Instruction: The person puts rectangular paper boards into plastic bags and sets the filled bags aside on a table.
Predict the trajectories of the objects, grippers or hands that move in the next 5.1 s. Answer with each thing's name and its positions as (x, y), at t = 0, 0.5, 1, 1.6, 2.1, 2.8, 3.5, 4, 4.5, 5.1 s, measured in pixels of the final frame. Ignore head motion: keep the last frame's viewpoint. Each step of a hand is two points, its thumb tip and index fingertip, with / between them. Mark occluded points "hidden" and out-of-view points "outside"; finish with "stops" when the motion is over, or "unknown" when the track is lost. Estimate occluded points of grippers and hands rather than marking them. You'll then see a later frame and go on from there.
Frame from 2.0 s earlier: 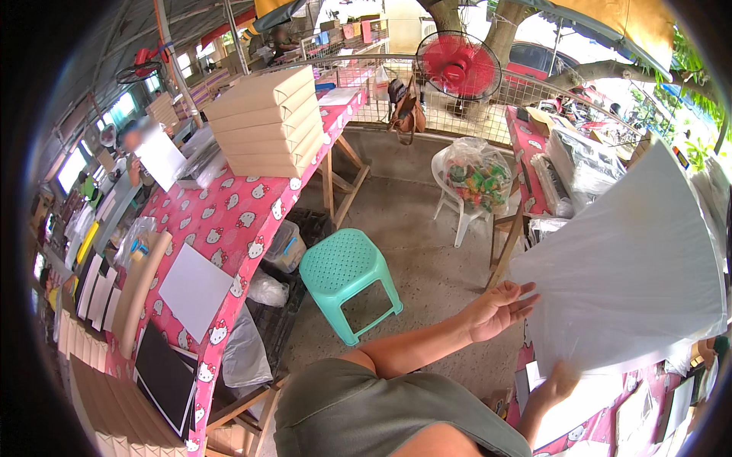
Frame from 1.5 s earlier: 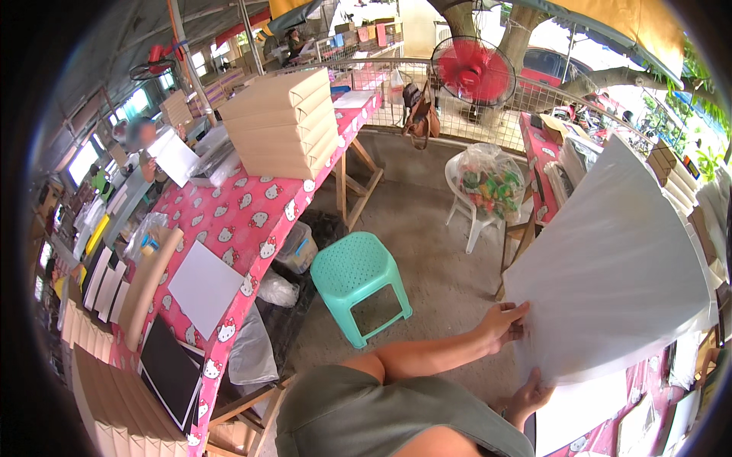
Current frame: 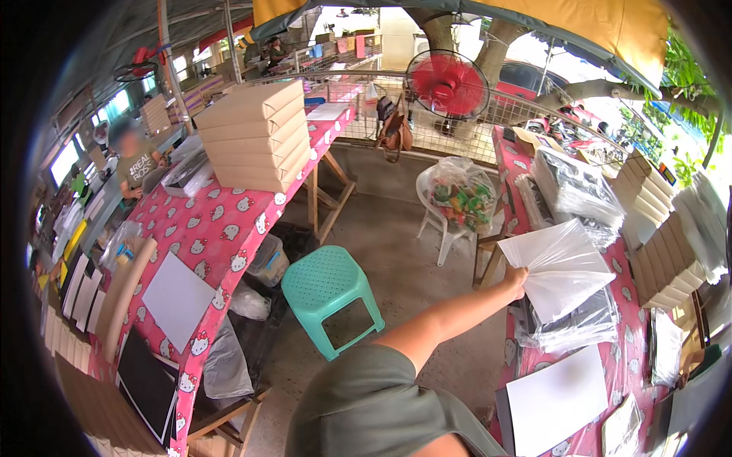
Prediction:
white board in clear plastic bag: (557, 268) (567, 273) (556, 273) (565, 284) stops
clear plastic bag: hidden hidden hidden (521, 392) (522, 377) (380, 350) (440, 372) (480, 403) (478, 385) (487, 374)
left hand: (531, 271)/(528, 261) (538, 271)/(530, 265) (537, 261)/(524, 259) (540, 358)/(537, 355) (506, 312)/(507, 320) (354, 271)/(353, 276) (461, 352)/(475, 333) (499, 392)/(511, 380) (483, 358)/(489, 356) (488, 335)/(489, 338)
right hand: outside (536, 429)/(542, 428) (546, 417)/(548, 416) (547, 389)/(544, 391) (594, 392)/(585, 390) (555, 389)/(561, 393) (538, 389)/(551, 391) (500, 400)/(513, 362) (505, 375)/(505, 377) (495, 384)/(494, 374)

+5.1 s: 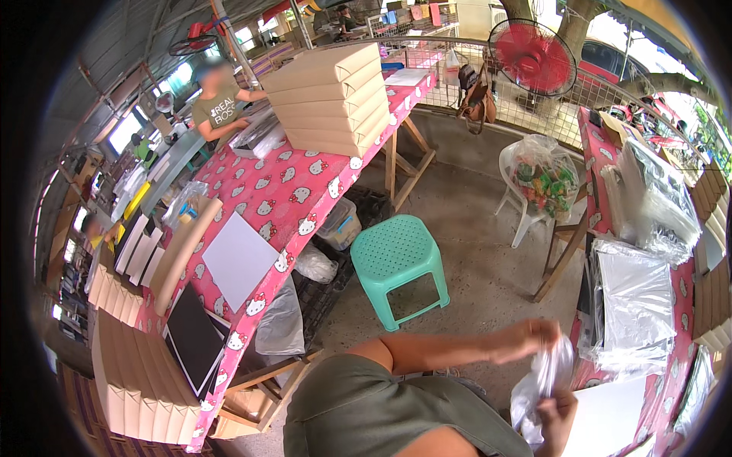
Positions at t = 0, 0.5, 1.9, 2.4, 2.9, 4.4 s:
black-and-white paper board: (606, 417) (606, 417) (606, 417) (606, 417) (588, 440) (602, 424)
clear plastic bag: (541, 388) (558, 380) (536, 438) (526, 436) (527, 449) (565, 434)
left hand: (554, 348)/(554, 351) (521, 271)/(558, 290) (567, 378)/(560, 386) (546, 394)/(541, 391) (545, 406)/(543, 400) (579, 394)/(579, 389)
right hand: (545, 400)/(547, 388) (524, 425)/(529, 407) outside outside outside outside

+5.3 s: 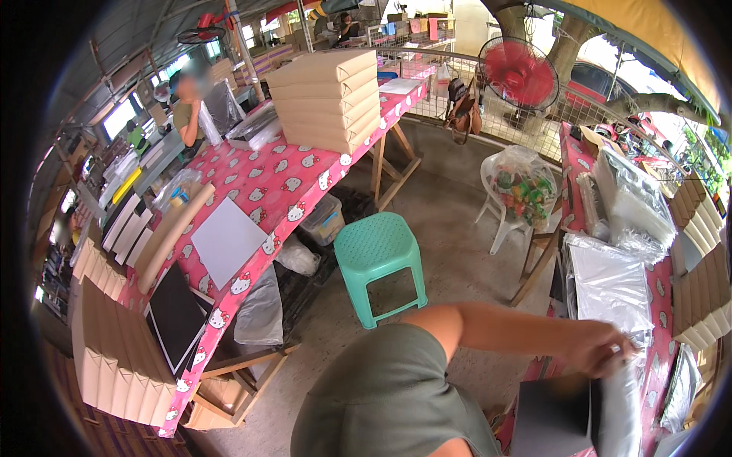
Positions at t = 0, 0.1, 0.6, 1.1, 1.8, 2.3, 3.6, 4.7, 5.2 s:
black-and-white paper board: (614, 411) (630, 395) (646, 380) (634, 389) (568, 410) (557, 400) (548, 420) (622, 283) (623, 283)
clear plastic bag: (621, 411) (658, 393) (663, 381) (649, 388) (560, 408) (550, 398) (543, 420) (623, 283) (623, 283)
left hand: (622, 345)/(631, 343) (657, 315)/(666, 309) (643, 329)/(640, 323) (627, 343)/(629, 332) (531, 387)/(559, 355) (517, 370)/(532, 354) (502, 386)/(506, 377) (579, 250)/(565, 245) (590, 253)/(572, 228)
right hand: (552, 419)/(556, 417) (554, 417)/(557, 416) (582, 418)/(585, 417) (602, 443)/(608, 441) outside (529, 450)/(535, 450) outside (562, 351)/(565, 346) (592, 325)/(590, 328)

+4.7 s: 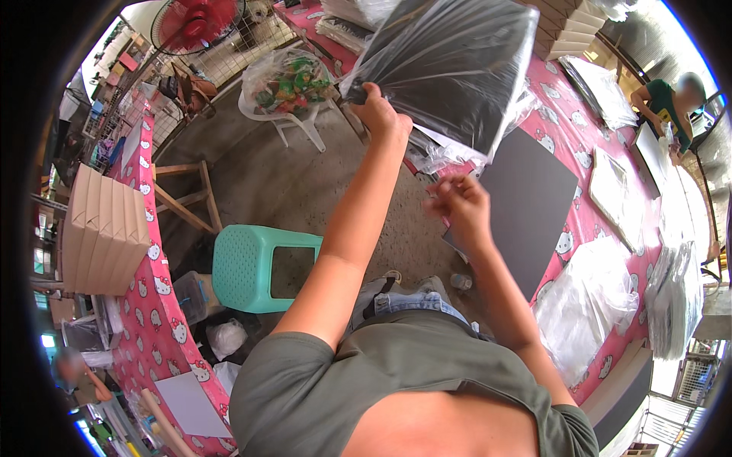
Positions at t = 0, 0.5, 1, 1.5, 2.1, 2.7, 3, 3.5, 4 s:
black-and-white paper board: (448, 66) (449, 66) (430, 86) (436, 84) stops
clear plastic bag: (448, 66) (449, 66) (430, 86) (436, 84) stops
clear plastic bag: hidden hidden hidden (552, 244) (580, 254) (592, 260) (605, 271) (592, 237) (611, 284)
left hand: (370, 82)/(356, 90) (388, 71)/(350, 69) (418, 121)/(408, 103) (544, 273)/(577, 226) (606, 178)/(594, 184) (596, 177)/(588, 168) (621, 218)/(625, 199) (576, 143)/(581, 144) (569, 319)/(611, 230)
right hand: (449, 182)/(449, 173) (457, 126)/(459, 129) (499, 211)/(507, 203) (559, 257)/(564, 248) (591, 232)/(623, 226) (647, 224)/(651, 219) (669, 207)/(677, 203) (678, 242)/(672, 250) (680, 245)/(680, 249)

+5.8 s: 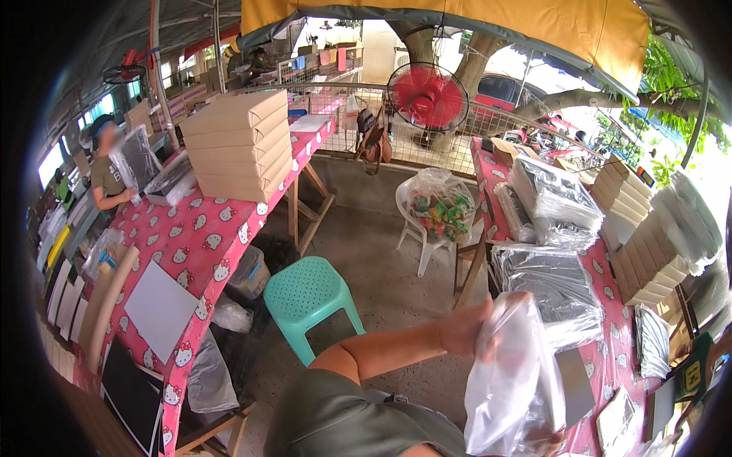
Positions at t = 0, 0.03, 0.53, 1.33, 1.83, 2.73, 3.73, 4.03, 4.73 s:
black-and-white paper board: (575, 388) (575, 388) (575, 388) (575, 388) (542, 407) (599, 365) (587, 383) (538, 409) (530, 418)
clear plastic bag: (515, 383) (510, 379) (509, 396) (495, 436) (501, 439) (620, 362) (592, 383) (540, 410) (527, 419)
left hand: (490, 294)/(517, 302) (496, 289)/(523, 295) (502, 342)/(519, 349) (492, 398)/(482, 399) (494, 399)/(489, 393) (606, 305)/(611, 305) (539, 375)/(548, 350) (494, 406)/(517, 374) (477, 396)/(486, 386)
right hand: (502, 423)/(505, 417) (502, 424)/(505, 418) (508, 438)/(510, 439) outside outside (643, 409)/(632, 420) (578, 445)/(585, 442) outside/(544, 451) outside

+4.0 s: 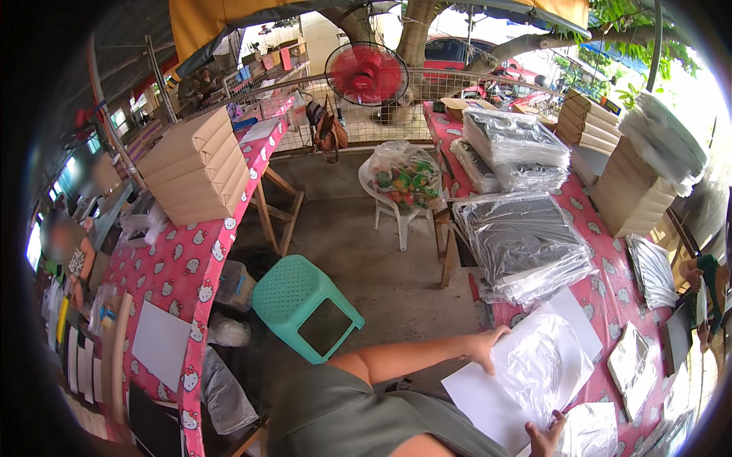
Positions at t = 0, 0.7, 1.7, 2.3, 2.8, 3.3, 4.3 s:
black-and-white paper board: (535, 366) (525, 376) (521, 371) (554, 245) (530, 239) (531, 245) (531, 245)
clear plastic bag: (540, 366) (523, 379) (519, 373) (552, 243) (529, 237) (531, 245) (531, 245)
clear plastic bag: hidden hidden (563, 456) (563, 456) outside (520, 404) (527, 357)
clear plastic bag: hidden hidden hidden hidden hidden (536, 411) (600, 437)
left hand: (490, 368)/(509, 331) (466, 360)/(474, 348) (483, 351)/(480, 348) (496, 223)/(492, 225) (500, 208)/(487, 192) (556, 400)/(553, 396) (533, 327)/(533, 332)
right hand: (533, 422)/(554, 408) (524, 443)/(549, 428) (500, 442)/(516, 434) (496, 411)/(501, 404) outside (541, 424)/(544, 419) (545, 447)/(577, 433)

